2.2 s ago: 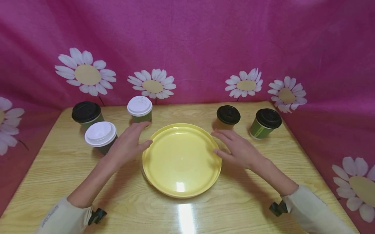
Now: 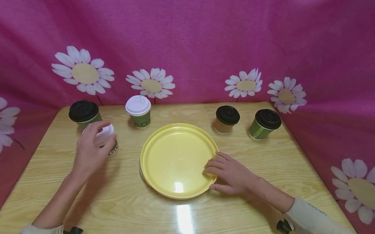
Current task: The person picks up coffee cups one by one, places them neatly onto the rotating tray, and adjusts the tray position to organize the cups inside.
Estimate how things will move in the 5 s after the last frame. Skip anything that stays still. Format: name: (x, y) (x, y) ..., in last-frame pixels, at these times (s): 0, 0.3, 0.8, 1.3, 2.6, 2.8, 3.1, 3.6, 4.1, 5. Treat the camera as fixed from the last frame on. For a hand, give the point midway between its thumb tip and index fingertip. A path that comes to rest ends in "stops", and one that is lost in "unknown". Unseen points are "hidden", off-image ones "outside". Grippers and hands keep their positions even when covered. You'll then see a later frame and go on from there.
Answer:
dark coffee cup with white lid: (103, 138) (103, 138) (103, 138) (103, 138) (103, 138) (106, 137) (113, 135) (126, 138) (138, 144) (156, 157)
left hand: (118, 129) (103, 132) (98, 138) (97, 140) (107, 137) (110, 137) (117, 135) (131, 138) (142, 145) (160, 158)

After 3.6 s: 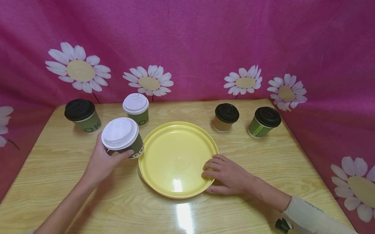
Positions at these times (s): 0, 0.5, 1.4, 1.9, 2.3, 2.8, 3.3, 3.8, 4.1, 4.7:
dark coffee cup with white lid: (123, 138) (135, 144) (154, 157) (159, 163) (160, 164) stops
left hand: (128, 137) (140, 144) (158, 157) (163, 163) (164, 165) (165, 167) (165, 167) (164, 165) (169, 165) (173, 172)

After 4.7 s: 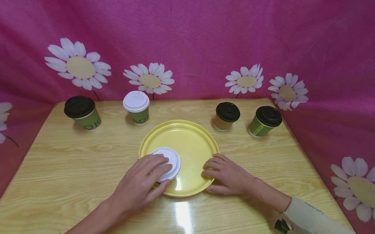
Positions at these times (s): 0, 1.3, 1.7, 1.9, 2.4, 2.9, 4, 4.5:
dark coffee cup with white lid: (163, 165) (160, 161) (158, 160) (158, 159) (157, 157) (156, 154) (156, 151) (155, 150)
left hand: (174, 171) (169, 166) (166, 164) (165, 163) (163, 162) (162, 158) (160, 154) (160, 154)
right hand: (206, 180) (200, 185) (197, 188) (196, 189) (193, 191) (190, 193) (186, 194) (195, 187)

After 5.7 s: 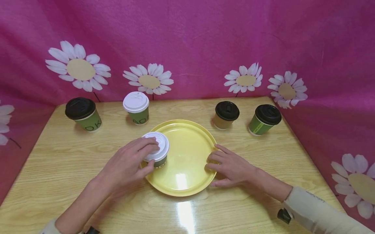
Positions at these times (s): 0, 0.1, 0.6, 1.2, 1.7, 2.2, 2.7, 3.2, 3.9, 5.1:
dark coffee cup with white lid: (155, 150) (156, 150) (156, 143) stops
left hand: (160, 153) (160, 153) (157, 149) (117, 132) (98, 130) (90, 126) (90, 125) (90, 123) (92, 119) (92, 117)
right hand: (210, 174) (210, 174) (210, 174) (208, 176) (207, 178) (206, 180) (205, 182) (203, 184) (200, 186) (198, 187)

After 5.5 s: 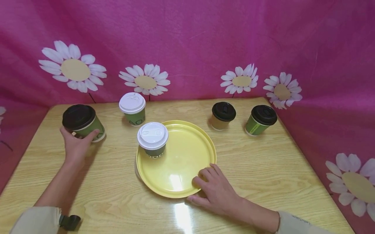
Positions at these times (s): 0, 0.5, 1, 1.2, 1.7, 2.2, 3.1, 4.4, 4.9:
green OK coffee cup with black lid: (83, 123) (92, 133) (108, 146) (117, 151) (141, 159) (153, 163) (157, 167) (154, 165) (155, 164)
left hand: (91, 123) (101, 134) (117, 147) (126, 152) (146, 160) (156, 164) (158, 168) (155, 167) (156, 165)

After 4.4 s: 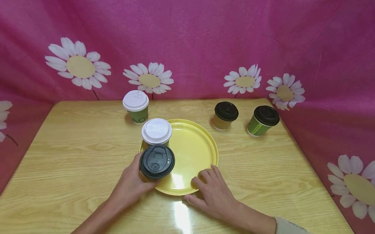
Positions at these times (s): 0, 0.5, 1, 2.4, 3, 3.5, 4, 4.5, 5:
left hand: (158, 165) (158, 163) (158, 162) (169, 165) (168, 163) stops
right hand: (193, 189) (193, 188) (193, 188) (191, 189) (192, 189) (194, 179) (200, 166) (205, 165) (205, 167)

